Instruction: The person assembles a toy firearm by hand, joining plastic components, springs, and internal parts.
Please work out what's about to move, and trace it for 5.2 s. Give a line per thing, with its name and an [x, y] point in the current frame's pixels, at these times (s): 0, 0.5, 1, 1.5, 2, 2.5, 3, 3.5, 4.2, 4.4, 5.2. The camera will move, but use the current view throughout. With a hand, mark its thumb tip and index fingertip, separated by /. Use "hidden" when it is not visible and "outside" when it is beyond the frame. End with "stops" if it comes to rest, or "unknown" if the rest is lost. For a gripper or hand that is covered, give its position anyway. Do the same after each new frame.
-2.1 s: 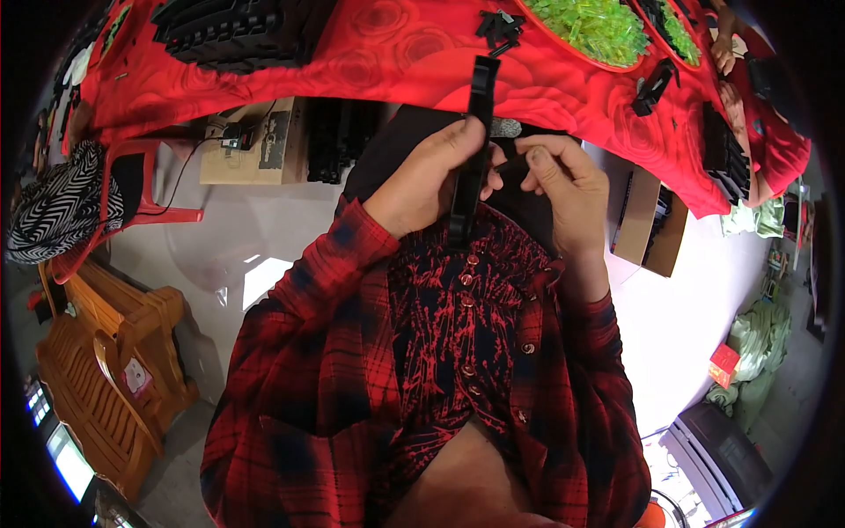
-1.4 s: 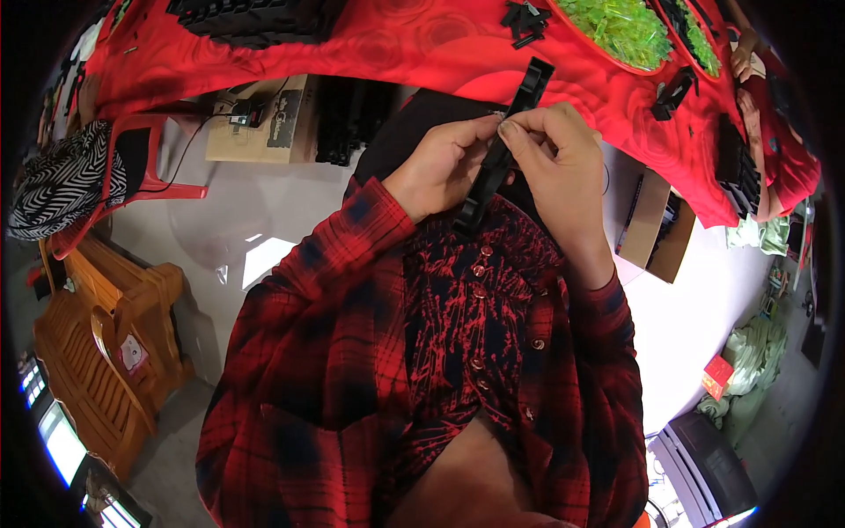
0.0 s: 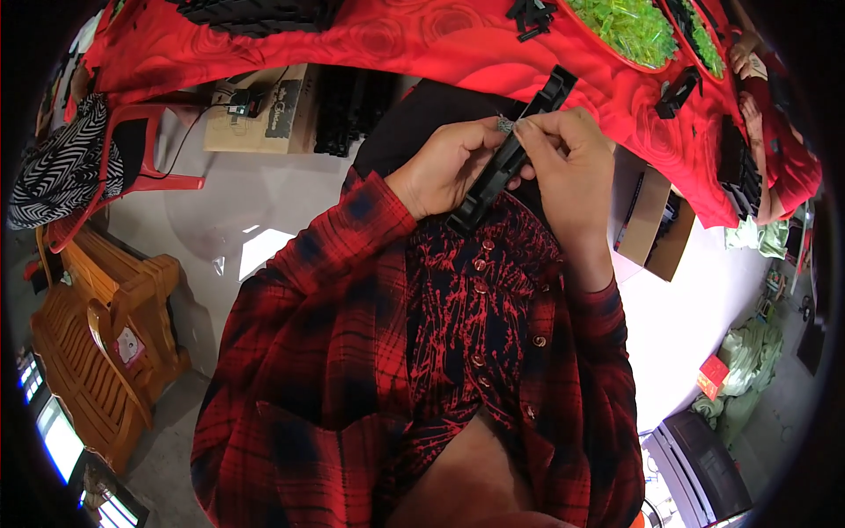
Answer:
long black plastic toy gun part: [511, 149] [510, 153] [517, 164] [514, 161] [515, 165] [521, 157] [526, 149] [530, 148] [538, 146] [537, 147] [548, 146]
left hand: [497, 131]/[524, 136] [500, 135]/[521, 132] [520, 135]/[528, 153] [509, 131]/[526, 145] [526, 163]/[531, 161] [523, 164]/[514, 160] [520, 166]/[514, 156] [521, 159]/[510, 158] [530, 155]/[518, 159] [526, 153]/[517, 157] [523, 166]/[519, 170]
right hand: [523, 126]/[526, 127] [524, 131]/[531, 136] [543, 131]/[549, 134] [530, 139]/[535, 148] [533, 141]/[540, 148] [535, 142]/[539, 149] [546, 162]/[540, 153] [559, 133]/[592, 103] [550, 151]/[591, 111] [548, 156]/[591, 118] [586, 135]/[614, 103]

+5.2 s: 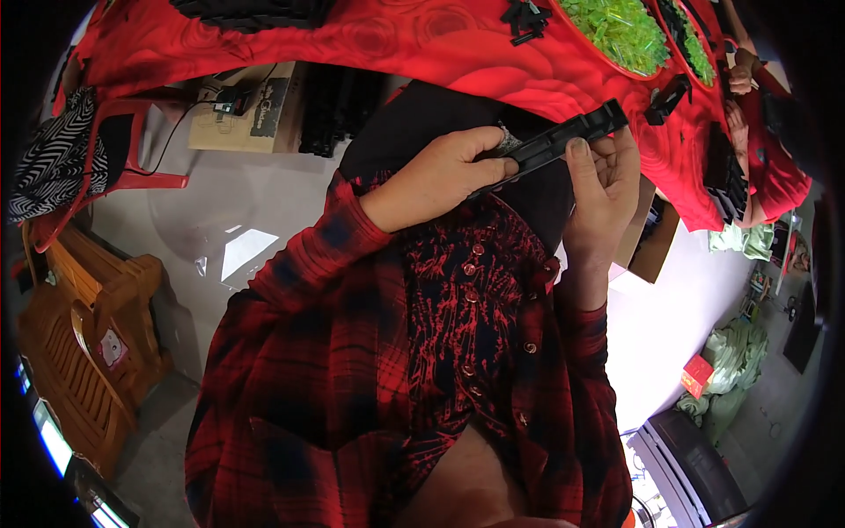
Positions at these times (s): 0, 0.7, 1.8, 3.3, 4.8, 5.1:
long black plastic toy gun part: [539, 150] [537, 131] [524, 95] [544, 144] stops
left hand: [513, 170]/[509, 173] [507, 123]/[513, 99] [507, 108]/[510, 104] [531, 150]/[524, 144] [522, 161]/[519, 152] [516, 155]/[515, 140]
right hand: [578, 140]/[607, 109] [599, 151]/[599, 132] [569, 144]/[571, 117] [646, 111]/[606, 73] [655, 132]/[617, 92] [652, 131]/[615, 93]

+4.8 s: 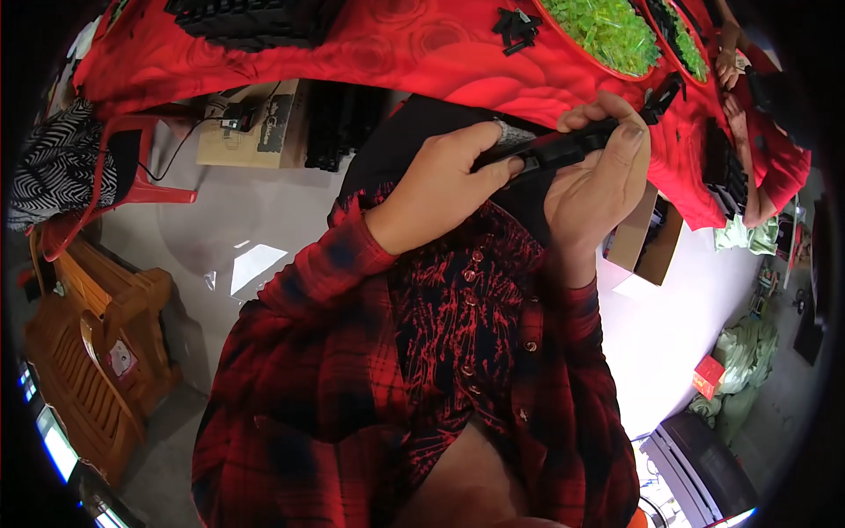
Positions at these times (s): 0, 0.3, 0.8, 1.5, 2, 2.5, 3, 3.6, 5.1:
long black plastic toy gun part: [539, 156] [538, 155] [535, 156] [528, 157] [505, 131] [487, 83] [466, 82] [483, 96] [509, 165]
left hand: [517, 168]/[514, 160] [511, 163]/[510, 148] [514, 164]/[509, 160] [506, 164]/[495, 158] [492, 131]/[491, 130] [394, 56]/[360, 33] [467, 96]/[480, 81] [468, 106]/[459, 108] [485, 147]/[516, 164]
right hand: [643, 131]/[604, 95] [640, 129]/[602, 96] [630, 118]/[593, 91] [624, 118]/[586, 91] [576, 110]/[562, 96] [580, 125]/[572, 104] [540, 136]/[543, 113] [466, 179]/[477, 144] [563, 109]/[552, 77]

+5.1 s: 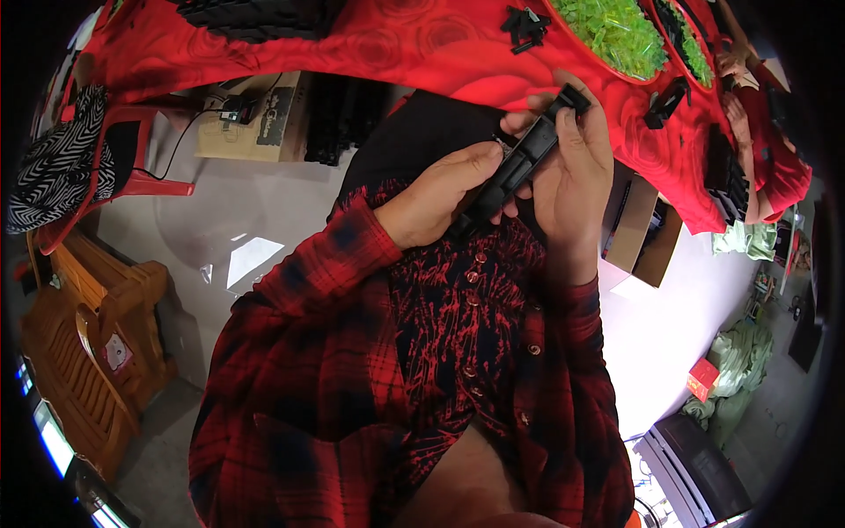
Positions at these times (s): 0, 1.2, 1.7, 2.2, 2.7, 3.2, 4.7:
long black plastic toy gun part: [516, 165] [477, 137] [502, 142] [518, 149] [511, 145] [506, 146] [499, 138]
left hand: [492, 146]/[522, 164] [467, 124]/[489, 142] [481, 115]/[516, 130] [518, 156]/[532, 152] [516, 154]/[523, 141] [506, 161]/[497, 146] [494, 150]/[488, 146]
right hand: [573, 111]/[562, 78] [473, 141]/[489, 125] [501, 141]/[508, 129] [522, 150]/[517, 119] [533, 141]/[538, 129] [524, 146]/[525, 136] [511, 143]/[518, 134]

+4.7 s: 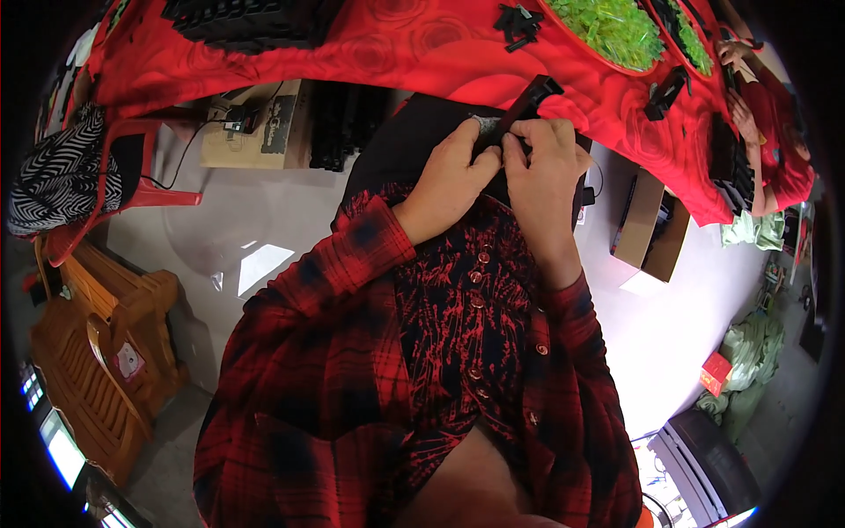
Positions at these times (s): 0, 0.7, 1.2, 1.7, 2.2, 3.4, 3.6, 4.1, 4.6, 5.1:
long black plastic toy gun part: [498, 137] [502, 135] [505, 139] [514, 140] [513, 149] [510, 133] stops
left hand: [493, 149]/[487, 145] [499, 144]/[488, 139] [510, 145]/[493, 139] [512, 144]/[508, 136] [512, 154]/[507, 151] [510, 136]/[511, 120] [510, 135]/[512, 121] [510, 143]/[514, 124] [512, 142]/[510, 141] [510, 141]/[502, 151]
right hand: [510, 142]/[516, 132] [516, 139]/[520, 131] [521, 137]/[527, 132] [542, 113]/[567, 98] [539, 132]/[565, 103] [512, 144]/[550, 100] [508, 144]/[545, 99] [511, 141]/[534, 107] [531, 130]/[538, 115] [527, 137]/[546, 102]

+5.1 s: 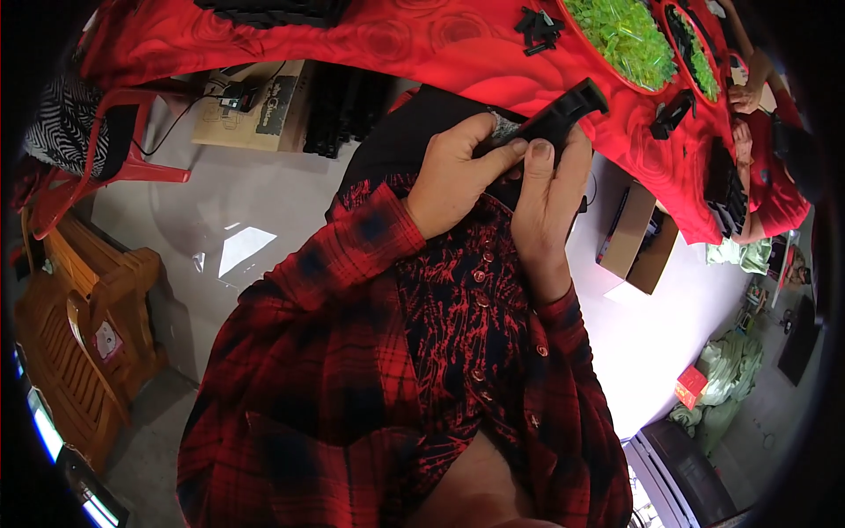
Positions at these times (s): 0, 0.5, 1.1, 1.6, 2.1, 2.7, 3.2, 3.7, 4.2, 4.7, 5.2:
long black plastic toy gun part: [526, 139] [516, 135] [522, 89] [551, 51] [533, 66] [531, 18] [523, 19] [541, 34] [545, 31] [549, 35] [553, 34]
left hand: [523, 144]/[513, 153] [516, 140]/[513, 151] [492, 64]/[529, 88] [540, 54]/[548, 64] [522, 12]/[539, 60] [530, 6]/[539, 12] [522, 10]/[526, 12] [535, 32]/[536, 36] [540, 41]/[530, 45] [541, 49]/[532, 49] [551, 46]/[542, 37]
right hand: [541, 143]/[563, 110] [530, 133]/[533, 118] [549, 56]/[534, 59] [585, 28]/[565, 30] [588, 105]/[597, 48] [539, 82]/[573, 55] [511, 118]/[528, 59] [614, 25]/[608, 7] outside outside outside

